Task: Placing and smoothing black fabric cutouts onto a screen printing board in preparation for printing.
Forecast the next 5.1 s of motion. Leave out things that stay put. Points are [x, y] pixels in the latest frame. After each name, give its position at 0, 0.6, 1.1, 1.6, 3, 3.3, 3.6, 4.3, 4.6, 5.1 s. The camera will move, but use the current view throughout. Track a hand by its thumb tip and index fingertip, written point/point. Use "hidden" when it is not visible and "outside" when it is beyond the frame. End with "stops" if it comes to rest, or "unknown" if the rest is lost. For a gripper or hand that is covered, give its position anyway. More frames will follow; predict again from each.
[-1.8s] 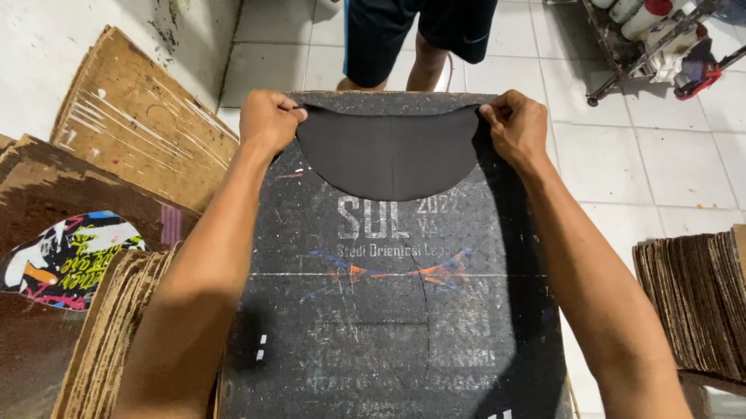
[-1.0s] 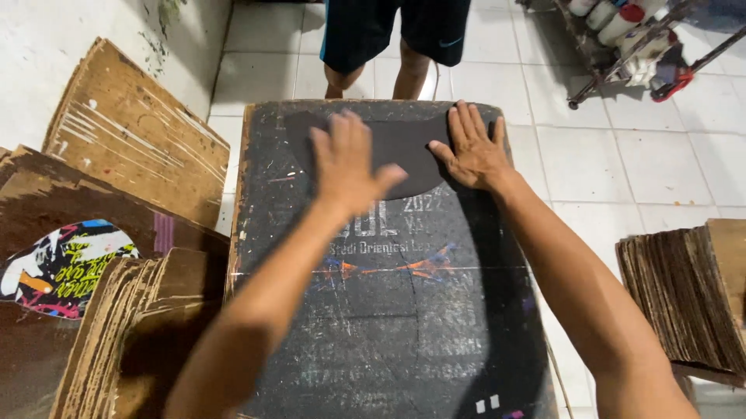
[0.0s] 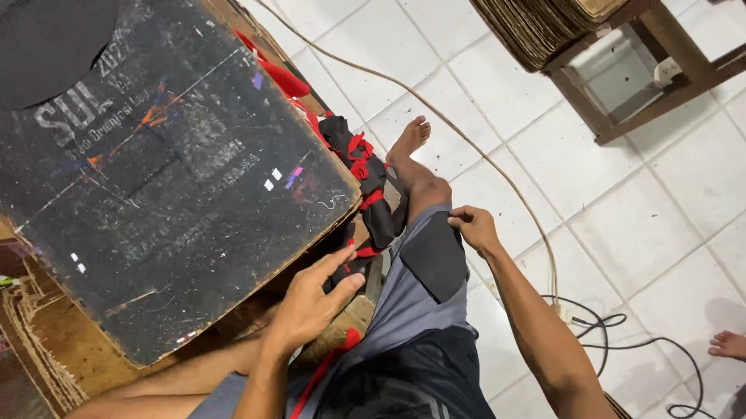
black fabric cutout: [435, 256] [438, 264] [357, 319] [254, 283] [223, 216] [198, 227] [198, 227] [198, 227] [198, 227] hidden
left hand: [359, 276]/[356, 246] [427, 263]/[426, 231] [325, 339]/[321, 320] [159, 346]/[152, 328] [109, 248]/[108, 248] [131, 252]/[113, 244] [146, 250]/[94, 236] [350, 299]/[302, 261] [397, 307]/[367, 264] [396, 310]/[372, 273]
right hand: [451, 220]/[449, 216] [429, 238]/[420, 229] [339, 310]/[320, 318] [287, 179]/[289, 170] [244, 124]/[239, 108] [213, 241]/[167, 218] [240, 176]/[224, 129] [454, 227]/[453, 222] [454, 221]/[452, 217] [458, 215]/[454, 214]

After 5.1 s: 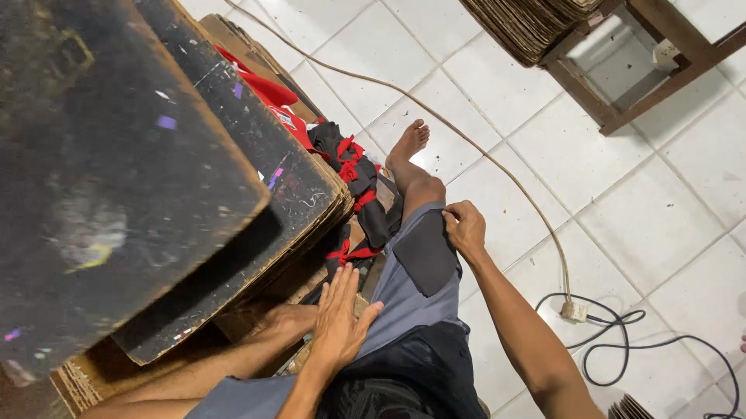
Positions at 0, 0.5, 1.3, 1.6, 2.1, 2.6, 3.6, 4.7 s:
black fabric cutout: [425, 253] [424, 253] [436, 267] [433, 268] [434, 262] [434, 261] [182, 219] [76, 75]
left hand: [378, 304]/[356, 270] [418, 235]/[424, 218] [430, 283]/[421, 281] [409, 264]/[406, 251] [437, 239]/[441, 230] [432, 249]/[433, 238] [90, 248]/[82, 238] outside
right hand: [447, 212]/[444, 210] [433, 235]/[430, 232] [454, 240]/[456, 235] [461, 234]/[460, 231] [449, 243]/[447, 241] [444, 251]/[440, 249] [206, 130]/[204, 116] outside

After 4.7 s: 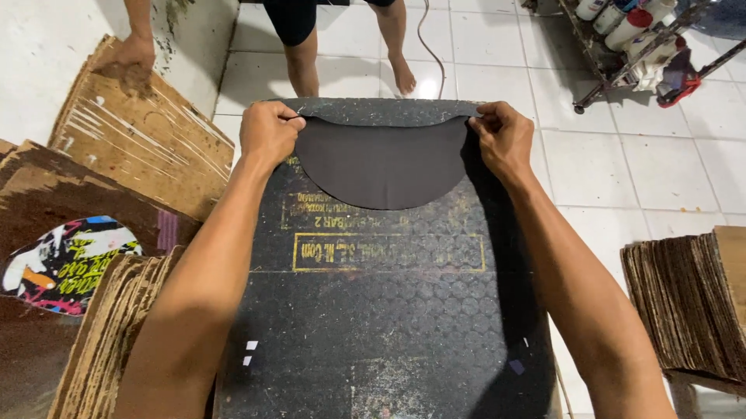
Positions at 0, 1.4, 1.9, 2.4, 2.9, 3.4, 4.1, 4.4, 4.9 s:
black fabric cutout: hidden outside outside outside outside outside outside outside [393, 395]
left hand: [300, 121]/[296, 116] [448, 280]/[402, 232] outside outside outside outside outside outside [291, 355]/[285, 347]
right hand: [471, 120]/[477, 110] [618, 411]/[633, 395] outside outside outside outside outside outside [494, 346]/[501, 346]

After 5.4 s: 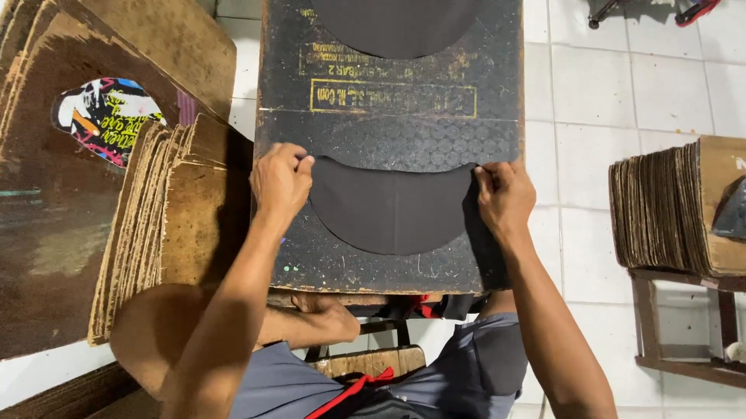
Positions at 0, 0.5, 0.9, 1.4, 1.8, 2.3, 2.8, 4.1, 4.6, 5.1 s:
black fabric cutout: [501, 355] [501, 355] [501, 355] [501, 355] [497, 371] [498, 374] [514, 380] [589, 416] outside [412, 257]
left hand: [310, 160]/[304, 155] [358, 201]/[322, 155] [443, 312]/[416, 252] outside/[487, 392] outside/[483, 392] [461, 417]/[464, 385] [485, 407]/[479, 378] [523, 375]/[550, 373] [406, 359]/[402, 356] [317, 216]/[318, 204]
right hand: [478, 169]/[485, 168] [451, 199]/[466, 157] [538, 280]/[556, 266] [529, 355]/[530, 349] [532, 360]/[535, 352] [531, 360]/[531, 355] [548, 364]/[547, 365] outside [633, 408]/[640, 407] [524, 207]/[527, 196]

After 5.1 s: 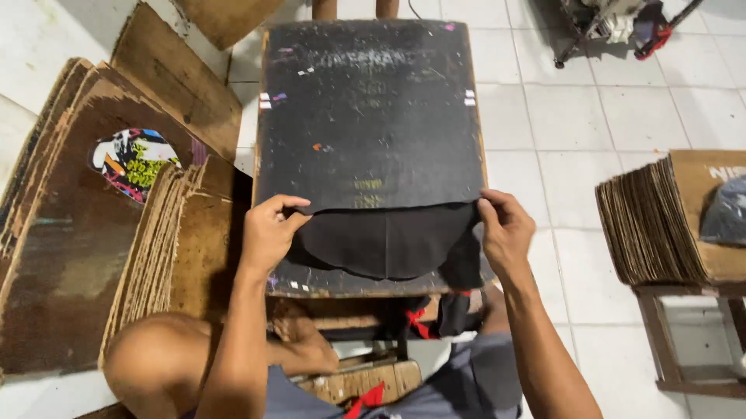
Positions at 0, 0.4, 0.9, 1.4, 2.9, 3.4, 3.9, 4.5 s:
black fabric cutout: [386, 242] [371, 161] [368, 81] [369, 66] stops
black fabric cutout: hidden hidden hidden hidden [484, 366] [528, 370] [557, 354] [492, 328]
left hand: [306, 217]/[307, 206] [299, 130]/[294, 126] [304, 44]/[300, 42] [303, 32]/[300, 30] [362, 283]/[352, 266] [542, 337]/[547, 325] [546, 339]/[548, 335] [473, 306]/[469, 311]
right hand: [484, 199]/[484, 190] [443, 118]/[446, 117] [438, 44]/[442, 48] [437, 33]/[441, 33] [513, 348]/[517, 342] [528, 355]/[533, 344] [561, 349]/[570, 330] [504, 315]/[506, 316]

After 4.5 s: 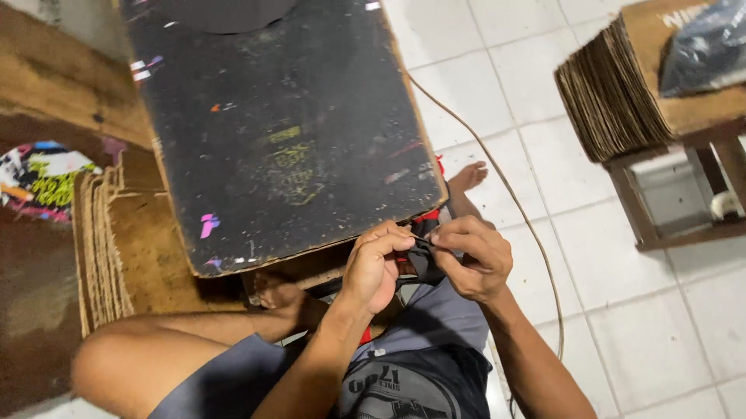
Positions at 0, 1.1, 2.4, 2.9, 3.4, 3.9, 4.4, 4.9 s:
black fabric cutout: [424, 256] [297, 249] [307, 207] [305, 181] [293, 171] [294, 170] [302, 177] [297, 177]
left hand: [409, 237]/[407, 244] [217, 257]/[214, 237] [224, 200]/[225, 187] [218, 164]/[214, 154] [201, 147]/[190, 133] [307, 193]/[287, 161] [222, 158]/[218, 161] [213, 156]/[207, 151]
right hand: [434, 240]/[432, 242] [390, 183]/[391, 174] [376, 145]/[375, 135] [368, 116]/[372, 112] [345, 130]/[345, 112] [323, 186]/[307, 150] [309, 183]/[288, 148] [310, 187]/[289, 152]

